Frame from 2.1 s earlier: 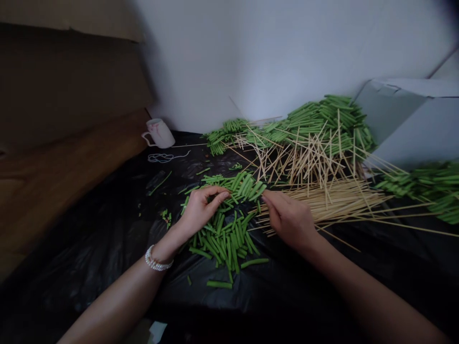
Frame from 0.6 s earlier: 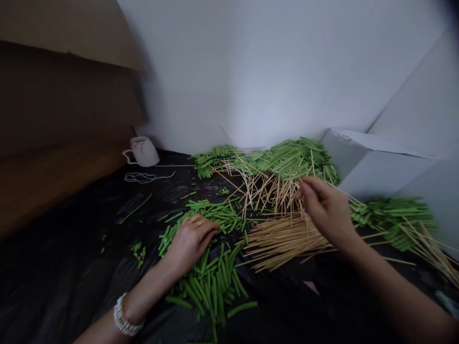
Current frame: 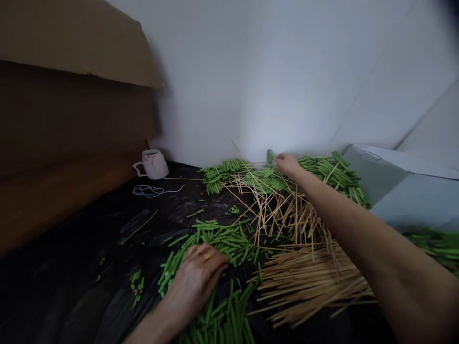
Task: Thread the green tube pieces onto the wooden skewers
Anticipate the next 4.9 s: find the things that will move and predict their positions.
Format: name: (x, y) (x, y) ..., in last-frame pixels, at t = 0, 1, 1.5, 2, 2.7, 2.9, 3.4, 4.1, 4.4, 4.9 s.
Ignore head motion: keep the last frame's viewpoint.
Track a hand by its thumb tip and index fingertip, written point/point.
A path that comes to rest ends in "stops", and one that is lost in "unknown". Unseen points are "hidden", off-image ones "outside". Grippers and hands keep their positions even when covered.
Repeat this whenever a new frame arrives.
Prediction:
wooden skewer: hidden hidden (302, 261) (299, 301) (308, 293) (306, 294) (303, 301) (306, 308) (298, 301) (301, 308)
green tube piece: hidden hidden (218, 247) (222, 245) (221, 253) (225, 256) (228, 259) (225, 264) (223, 254) (226, 265)
left hand: (224, 264)/(231, 266) (228, 262)/(234, 254) (223, 255)/(227, 244) (219, 252)/(223, 240) (222, 256)/(225, 245) (226, 260)/(230, 249) (228, 262)/(232, 251) (233, 266)/(233, 258) (227, 259)/(227, 252) (231, 266)/(230, 259)
right hand: (268, 157)/(270, 154) (298, 273)/(297, 280) (285, 255)/(287, 263) (268, 295)/(251, 280) (271, 276)/(252, 258) (269, 279)/(251, 261) (266, 280)/(248, 263) (266, 286)/(248, 267) (265, 283)/(250, 263) (265, 287)/(249, 270)

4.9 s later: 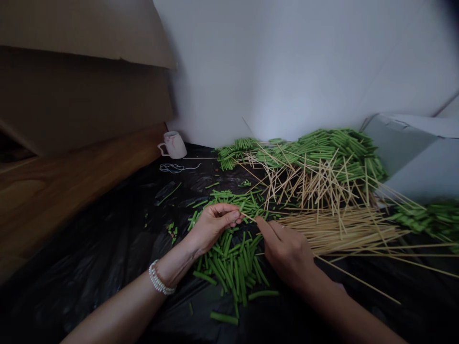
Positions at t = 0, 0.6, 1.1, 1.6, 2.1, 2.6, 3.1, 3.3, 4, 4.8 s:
wooden skewer: (297, 244) (287, 242) (286, 240) (291, 228) (290, 226) (287, 232) (287, 233) (288, 234) (285, 237) (298, 232)
green tube piece: (237, 214) (242, 217) (250, 216) (261, 206) (260, 206) (256, 212) (255, 213) (255, 213) (253, 216) (261, 208)
green tube piece: hidden hidden hidden hidden (234, 209) (227, 199) (228, 198) (229, 199) (233, 207) (258, 207)
left hand: (241, 214)/(240, 211) (245, 219)/(244, 218) (247, 222)/(246, 218) (237, 233)/(238, 229) (236, 212)/(237, 211) (229, 202)/(229, 195) (230, 204)/(228, 198) (230, 205)/(227, 200) (232, 208)/(229, 206) (233, 209)/(237, 207)
right hand: (269, 231)/(256, 219) (261, 230)/(253, 219) (263, 228)/(255, 218) (273, 221)/(263, 209) (273, 220)/(263, 209) (270, 225)/(259, 213) (270, 227)/(258, 215) (270, 228)/(258, 215) (269, 231)/(256, 218) (276, 223)/(267, 214)

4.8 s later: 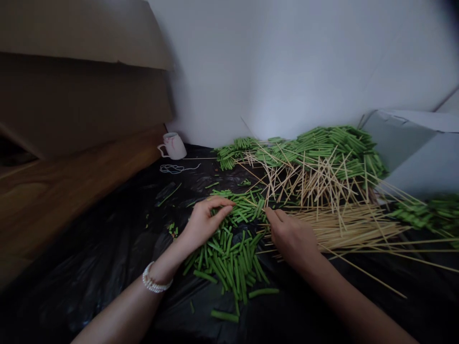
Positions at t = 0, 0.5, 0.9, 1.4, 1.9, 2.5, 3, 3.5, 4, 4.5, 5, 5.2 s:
wooden skewer: (298, 229) (298, 229) (288, 226) (287, 229) (288, 231) (287, 231) (289, 231) (287, 233) (285, 235) (285, 235) (288, 228) (287, 229)
green tube piece: (260, 206) (261, 206) (257, 208) (256, 210) (254, 212) (254, 213) (254, 212) (253, 213) (252, 215) (249, 216) (256, 210) (255, 211)
green tube piece: (257, 205) (258, 205) (254, 206) (253, 209) (251, 211) (251, 211) (251, 210) (250, 211) (249, 213) (246, 215) (253, 208) (252, 209)
green tube piece: hidden hidden (228, 195) (228, 195) (230, 199) (228, 195) (228, 196) (231, 202) (235, 207) (243, 216) (250, 207) (249, 208)
left hand: (233, 208)/(237, 206) (239, 223)/(244, 222) (229, 201)/(231, 198) (229, 202)/(232, 198) (231, 203)/(232, 201) (229, 201)/(229, 199) (229, 201)/(229, 198) (232, 205)/(231, 204) (235, 208)/(234, 208) (240, 214)/(242, 216) (223, 212)/(230, 205) (218, 214)/(227, 207)
right hand: (276, 220)/(267, 213) (275, 221)/(266, 213) (273, 221)/(261, 209) (270, 223)/(259, 212) (270, 225)/(257, 213) (269, 225)/(257, 213) (270, 225)/(258, 213) (269, 228)/(256, 215) (268, 229)/(255, 217) (266, 228)/(254, 217) (271, 223)/(260, 211) (270, 224)/(259, 212)

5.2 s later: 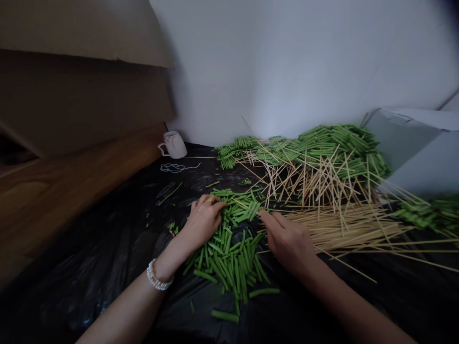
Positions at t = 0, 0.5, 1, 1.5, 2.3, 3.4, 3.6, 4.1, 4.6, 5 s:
green tube piece: hidden hidden (224, 198) (226, 193) (230, 195) (233, 196) (233, 196) (233, 196) (235, 199) (241, 208)
left hand: (218, 213)/(227, 206) (222, 209)/(227, 207) (225, 204)/(229, 202) (225, 197)/(227, 192) (230, 202)/(232, 196) (234, 205)/(233, 198) (234, 205)/(233, 197) (234, 205)/(234, 199) (234, 206)/(236, 201) (239, 214)/(241, 207)

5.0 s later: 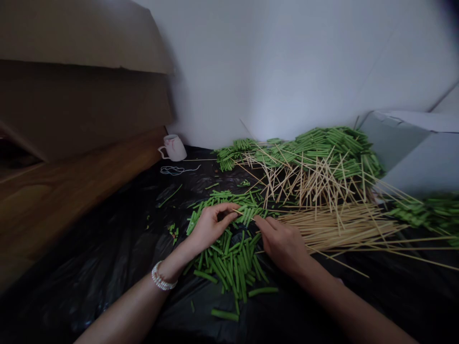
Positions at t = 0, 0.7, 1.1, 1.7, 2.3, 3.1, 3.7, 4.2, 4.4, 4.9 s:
green tube piece: (240, 208) (233, 200) (232, 197) (231, 198) (232, 199) (240, 208) stops
left hand: (238, 214)/(240, 208) (233, 205)/(233, 201) (231, 204)/(231, 201) (230, 203)/(230, 200) (232, 205)/(231, 202) (240, 215)/(239, 211) (233, 207)/(235, 206) (229, 215)/(229, 215) (227, 209)/(230, 210) (229, 204)/(229, 196)

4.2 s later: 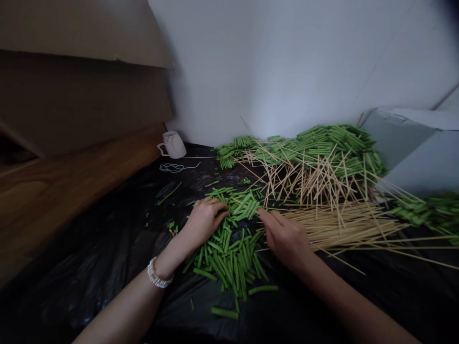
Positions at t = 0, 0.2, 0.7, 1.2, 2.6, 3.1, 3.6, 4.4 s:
green tube piece: (254, 209) (254, 209) (251, 211) (250, 212) (251, 213) (247, 219) (248, 217) (251, 215)
green tube piece: (251, 207) (251, 207) (248, 209) (248, 210) (248, 211) (244, 218) (245, 216) (248, 213)
green tube piece: (248, 205) (248, 205) (245, 207) (245, 208) (245, 210) (242, 216) (242, 214) (245, 212)
green tube piece: (245, 203) (246, 203) (243, 204) (242, 205) (242, 207) (240, 213) (240, 211) (242, 209)
green tube piece: hidden (225, 203) (228, 195) (227, 195) (229, 198) (237, 210) (237, 208) (230, 200)
left hand: (228, 213)/(229, 213) (227, 207)/(229, 208) (229, 201)/(229, 194) (230, 201)/(231, 196) (229, 201)/(230, 199) (238, 211)/(240, 208) (237, 207)/(236, 203) (231, 202)/(229, 198)
right hand: (268, 222)/(257, 211) (268, 222)/(257, 211) (267, 224)/(255, 214) (265, 226)/(254, 215) (266, 226)/(254, 215) (261, 232)/(250, 224) (264, 230)/(251, 221) (266, 228)/(254, 217)

